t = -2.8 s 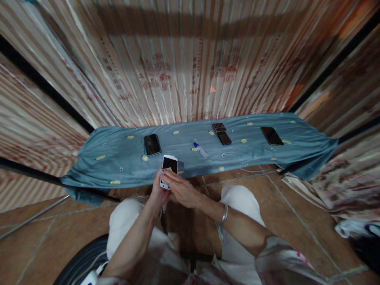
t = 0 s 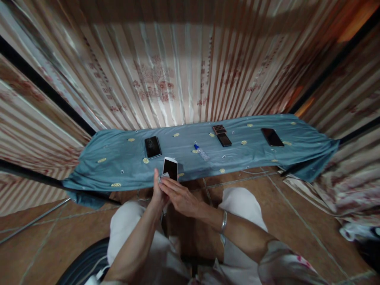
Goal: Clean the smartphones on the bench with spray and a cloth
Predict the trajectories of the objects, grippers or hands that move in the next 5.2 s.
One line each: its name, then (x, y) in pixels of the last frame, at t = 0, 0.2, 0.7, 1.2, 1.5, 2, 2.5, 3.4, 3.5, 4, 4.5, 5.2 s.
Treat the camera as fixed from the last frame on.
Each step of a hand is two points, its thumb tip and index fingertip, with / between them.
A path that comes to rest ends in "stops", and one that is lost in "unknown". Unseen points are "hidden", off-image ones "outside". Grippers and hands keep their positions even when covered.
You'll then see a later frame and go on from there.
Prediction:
white smartphone: (169, 173) (165, 172) (168, 172) (178, 179) (179, 182) (178, 178) (176, 176) (176, 176) (177, 175) (186, 171) (197, 183) (196, 188)
gray cleaning cloth: (163, 178) (163, 179) (174, 168) (179, 163) (177, 161) (190, 168) (188, 175) (189, 182) (190, 181) (201, 172) (200, 174) (199, 177)
left hand: (158, 171)/(171, 178) (156, 168)/(170, 170) (161, 169)/(169, 166) (173, 175)/(179, 173) (175, 175)/(181, 174) (172, 173)/(180, 170) (171, 170)/(178, 166) (168, 169)/(177, 169) (169, 169)/(178, 169) (158, 166)/(162, 160) (191, 198)/(187, 162) (191, 197)/(194, 177)
right hand: (170, 195)/(158, 185) (172, 193)/(158, 185) (181, 179)/(170, 169) (185, 170)/(175, 160) (184, 169)/(174, 159) (185, 161)/(183, 158) (182, 163)/(184, 167) (180, 171)/(180, 176) (181, 172)/(181, 176) (192, 168)/(193, 171) (200, 176)/(202, 180) (200, 181)/(202, 184)

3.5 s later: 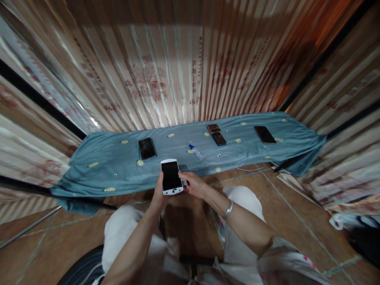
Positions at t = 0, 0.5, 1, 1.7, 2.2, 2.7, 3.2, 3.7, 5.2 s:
white smartphone: (172, 177) (181, 173) (193, 184) (192, 189) (187, 179) (184, 173) (186, 172) (187, 169) (184, 162)
gray cleaning cloth: (185, 183) (195, 173) (195, 175) (194, 178) (198, 169) (196, 175) (196, 175) (198, 171) (190, 173)
left hand: (163, 171)/(173, 170) (152, 169)/(156, 162) (187, 200)/(182, 163) (187, 198)/(190, 178) (184, 187)/(180, 173) (185, 183)/(178, 170) (187, 182)/(180, 170) (185, 169)/(184, 167) (188, 175)/(177, 156)
right hand: (175, 174)/(176, 178) (187, 169)/(188, 172) (195, 177)/(197, 181) (196, 182)/(198, 185) (195, 168)/(195, 171) (193, 163)/(190, 166) (195, 159)/(189, 165) (195, 161)/(192, 165) (189, 158)/(179, 162)

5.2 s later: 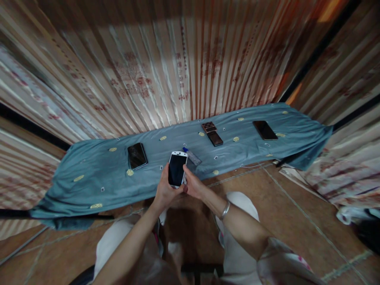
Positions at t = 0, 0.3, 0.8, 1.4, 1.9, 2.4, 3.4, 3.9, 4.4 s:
white smartphone: (177, 169) (175, 171) (184, 176) (184, 173) (177, 167) (180, 171) (179, 166) (182, 165) (179, 170)
gray cleaning cloth: (184, 181) (183, 182) (192, 159) (175, 166) (184, 180) (194, 165) hidden hidden hidden
left hand: (182, 184)/(169, 163) (179, 181)/(167, 164) (185, 190)/(177, 166) (187, 188)/(170, 163) (182, 181)/(165, 160) (183, 185)/(169, 162) (186, 179)/(167, 159) (166, 166)/(175, 162) (169, 164)/(175, 163)
right hand: (182, 165)/(171, 170) (182, 168)/(172, 175) (198, 156)/(186, 160) (195, 156)/(180, 160) (185, 164)/(170, 169) (200, 153)/(188, 155) (181, 169)/(177, 171) (187, 165)/(184, 167) (186, 167)/(184, 173)

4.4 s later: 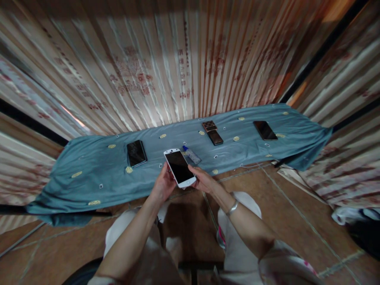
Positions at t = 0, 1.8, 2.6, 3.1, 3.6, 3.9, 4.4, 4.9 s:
white smartphone: (179, 168) (184, 160) (178, 163) (178, 161) (186, 159) (194, 160) (205, 162) (215, 137)
gray cleaning cloth: hidden (192, 179) (192, 181) (194, 176) (200, 174) (204, 177) (216, 180) (226, 158)
left hand: (169, 162)/(175, 161) (175, 157)/(182, 157) (169, 159)/(175, 157) (169, 159)/(176, 156) (179, 156)/(185, 155) (186, 156)/(193, 155) (194, 158)/(202, 157) (178, 163)/(187, 161)
right hand: (186, 166)/(184, 171) (193, 172)/(191, 170) (191, 172)/(190, 172) (194, 166)/(193, 167) (190, 177)/(198, 160) (194, 178)/(205, 161) (205, 176)/(207, 175) (218, 146)/(221, 154)

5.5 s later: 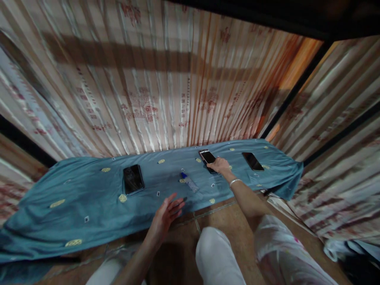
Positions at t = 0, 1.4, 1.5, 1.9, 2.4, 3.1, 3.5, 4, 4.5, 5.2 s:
gray cleaning cloth: hidden (187, 198) (183, 203) (182, 213) (181, 208) (171, 197) (171, 194) (170, 192) (175, 197) (172, 196)
small spray bottle with blue top: (189, 182) (189, 182) (189, 182) (189, 182) (189, 182) (187, 180) (188, 184) (184, 191) (188, 186) (185, 190)
left hand: (168, 197)/(176, 195) (184, 207)/(183, 199) (182, 206)/(180, 201) (181, 213)/(177, 207) (180, 210)/(178, 207) (170, 198)/(169, 193) (167, 189)/(168, 188) (169, 190)/(169, 187) (174, 190)/(175, 189) (172, 193)/(171, 190)

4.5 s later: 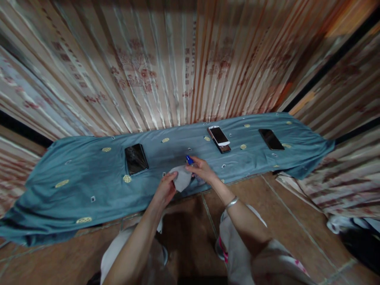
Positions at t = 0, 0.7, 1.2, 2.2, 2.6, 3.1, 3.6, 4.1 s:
gray cleaning cloth: (181, 178) (178, 177) (177, 176) (179, 176) (178, 176) (180, 181) (178, 184) (172, 184)
small spray bottle with blue top: (195, 167) (192, 171) (190, 177) (192, 174) (198, 165) stops
left hand: (180, 171)/(181, 170) (178, 174)/(177, 171) (172, 170)/(175, 169) (166, 169)/(177, 167) (165, 169)/(177, 166) (170, 172)/(180, 168) (174, 177)/(177, 179) (173, 182)/(171, 185)
right hand: (186, 167)/(186, 157) (188, 171)/(183, 156) (184, 178)/(177, 165) (186, 176)/(181, 163) (193, 165)/(193, 148) (184, 170)/(181, 172) (180, 179)/(175, 178) (176, 181)/(171, 181)

